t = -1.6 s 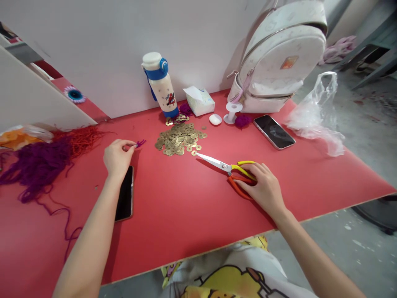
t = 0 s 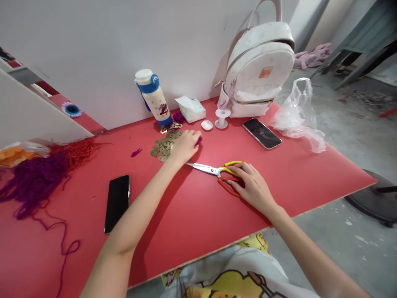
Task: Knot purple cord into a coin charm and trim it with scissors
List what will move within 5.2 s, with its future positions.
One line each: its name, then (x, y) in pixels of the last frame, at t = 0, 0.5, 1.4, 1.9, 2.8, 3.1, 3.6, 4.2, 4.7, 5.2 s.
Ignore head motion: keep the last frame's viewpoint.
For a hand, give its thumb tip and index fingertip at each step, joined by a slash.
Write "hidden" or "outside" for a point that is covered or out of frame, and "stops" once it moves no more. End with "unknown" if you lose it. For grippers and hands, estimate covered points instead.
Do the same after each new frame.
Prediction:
scissors with red and yellow handles: (218, 172) (226, 153) stops
small ball of purple cord: (198, 141) (171, 182) (194, 192) (195, 193) (194, 195) (194, 196) (198, 204) (223, 189) (258, 172) (279, 167)
long strand of purple cord: hidden hidden hidden hidden hidden hidden (180, 205) (153, 204) (132, 216) (155, 208)
left hand: (196, 143)/(201, 140) (169, 188)/(168, 175) (185, 199)/(188, 199) (192, 206)/(187, 199) (192, 206)/(187, 201) (192, 206)/(193, 209) (171, 210)/(166, 211) (85, 224)/(91, 219) (19, 254)/(44, 262) (46, 237)/(32, 259)
right hand: (229, 177)/(224, 169) (237, 163)/(235, 153) (192, 202)/(192, 193) (197, 198)/(195, 194) (198, 202)/(195, 189) (196, 205)/(194, 191) (197, 207)/(191, 201) (221, 178)/(223, 179) (260, 162)/(260, 164) (290, 157)/(284, 160)

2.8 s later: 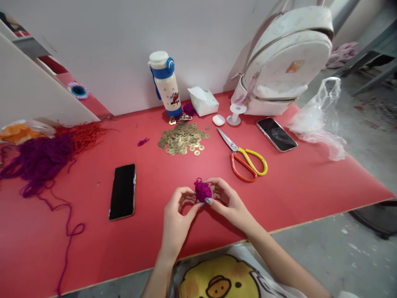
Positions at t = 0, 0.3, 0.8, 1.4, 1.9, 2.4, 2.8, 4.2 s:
small ball of purple cord: (203, 190) (203, 192) (207, 200) (234, 187) (272, 174) (295, 170) (223, 214) (265, 184)
long strand of purple cord: hidden hidden (189, 200) (162, 196) (141, 207) (164, 200) (167, 197) (98, 226)
left hand: (200, 202)/(194, 196) (200, 202)/(201, 205) (181, 204)/(175, 204) (93, 211)/(98, 206) (25, 236)/(49, 244) (51, 218)/(37, 239) (192, 206)/(193, 189) unknown
right hand: (207, 198)/(203, 185) (206, 202)/(203, 187) (205, 203)/(199, 196) (234, 176)/(234, 177) (277, 163)/(274, 165) (309, 161)/(301, 163) (222, 195)/(214, 201) (261, 166)/(260, 171)

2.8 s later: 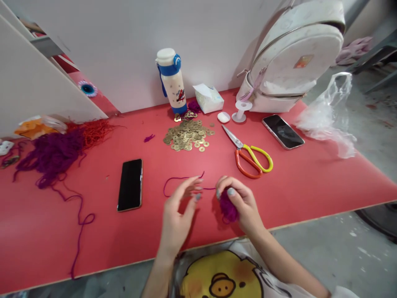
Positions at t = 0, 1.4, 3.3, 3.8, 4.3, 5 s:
scissors with red and yellow handles: (241, 147) (241, 147) hidden (251, 218) (270, 189) (260, 167)
small ball of purple cord: (228, 206) (270, 179) (247, 202) stops
long strand of purple cord: (174, 189) (110, 212) (111, 216) (116, 214) (115, 215) (114, 216)
right hand: (228, 187)/(219, 193) (267, 162)/(265, 167) unknown

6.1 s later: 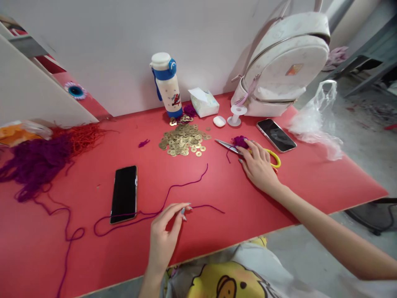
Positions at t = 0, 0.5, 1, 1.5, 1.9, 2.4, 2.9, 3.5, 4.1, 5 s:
long strand of purple cord: (105, 231) (102, 235) (104, 237) (105, 233) (106, 230) (106, 231) (105, 231) (103, 236) (102, 240) (184, 185)
brass coin with a hole: hidden hidden (204, 144) (202, 154) (202, 155) (200, 157) (199, 159) (195, 161) (202, 171) (157, 189)
left hand: (181, 212)/(188, 207) (203, 185)/(199, 173) (201, 164)/(202, 165) (195, 160)/(196, 163) (194, 161)/(195, 165) (197, 161)/(197, 166) (196, 160)/(194, 161) (193, 159)/(194, 157) (205, 171)/(203, 168) (159, 188)/(159, 185)
right hand: (242, 159)/(238, 148) (196, 146)/(189, 141) (204, 143)/(200, 142) (202, 150)/(201, 151) (201, 150)/(198, 151) (201, 152)/(197, 152) (199, 156)/(197, 158) (197, 161)/(197, 158) (202, 169)/(204, 163) (242, 164)/(243, 165)

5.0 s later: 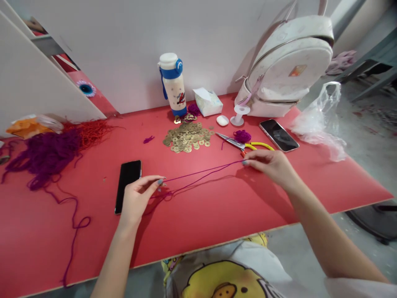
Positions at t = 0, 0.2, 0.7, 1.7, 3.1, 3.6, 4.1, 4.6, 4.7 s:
long strand of purple cord: (186, 180) (198, 170) (197, 169) (178, 192) (180, 189) (180, 188) (198, 184) stops
brass coin with a hole: (160, 182) (144, 183) (131, 186) (127, 181) (131, 196) (150, 194) (197, 191) (196, 196) (196, 196)
left hand: (162, 181)/(162, 179) (145, 183)/(144, 179) (135, 181)/(130, 185) (125, 178)/(119, 182) (128, 194)/(124, 192) (150, 192)/(149, 193) (193, 191)/(196, 194) (193, 195)/(195, 199) (193, 195)/(195, 199)
right hand: (244, 161)/(244, 162) (274, 147)/(275, 149) unknown

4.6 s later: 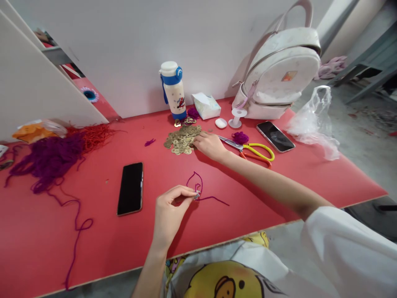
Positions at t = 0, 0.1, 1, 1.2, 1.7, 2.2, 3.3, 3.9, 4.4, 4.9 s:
long strand of purple cord: (197, 186) (198, 186) (197, 194) (195, 194) (192, 194) (193, 195) (192, 200) (191, 199) (194, 197) (188, 188)
brass coin with a hole: (197, 195) (197, 195) (193, 199) (192, 197) (191, 200) (191, 202) (188, 208) (185, 201) (192, 195) hidden
brass coin with a hole: hidden (195, 146) (195, 184) (196, 188) (194, 189) (194, 192) (194, 186) (201, 185) (200, 181) (199, 178)
left hand: (194, 195)/(196, 198) (194, 195)/(196, 198) (189, 196)/(188, 200) (188, 195)/(188, 199) (189, 197)/(187, 202) (189, 200)/(187, 203) (187, 208)/(185, 210) (183, 200)/(182, 203) (191, 193)/(189, 195) (178, 179)/(180, 182)
right hand: (198, 144)/(196, 146) (197, 144)/(197, 146) (198, 181)/(202, 189) (201, 189)/(203, 194) (200, 189)/(202, 194) (198, 191)/(201, 196) (198, 184)/(201, 191) (203, 186)/(213, 182) (194, 190)/(189, 190) (199, 174)/(199, 182)

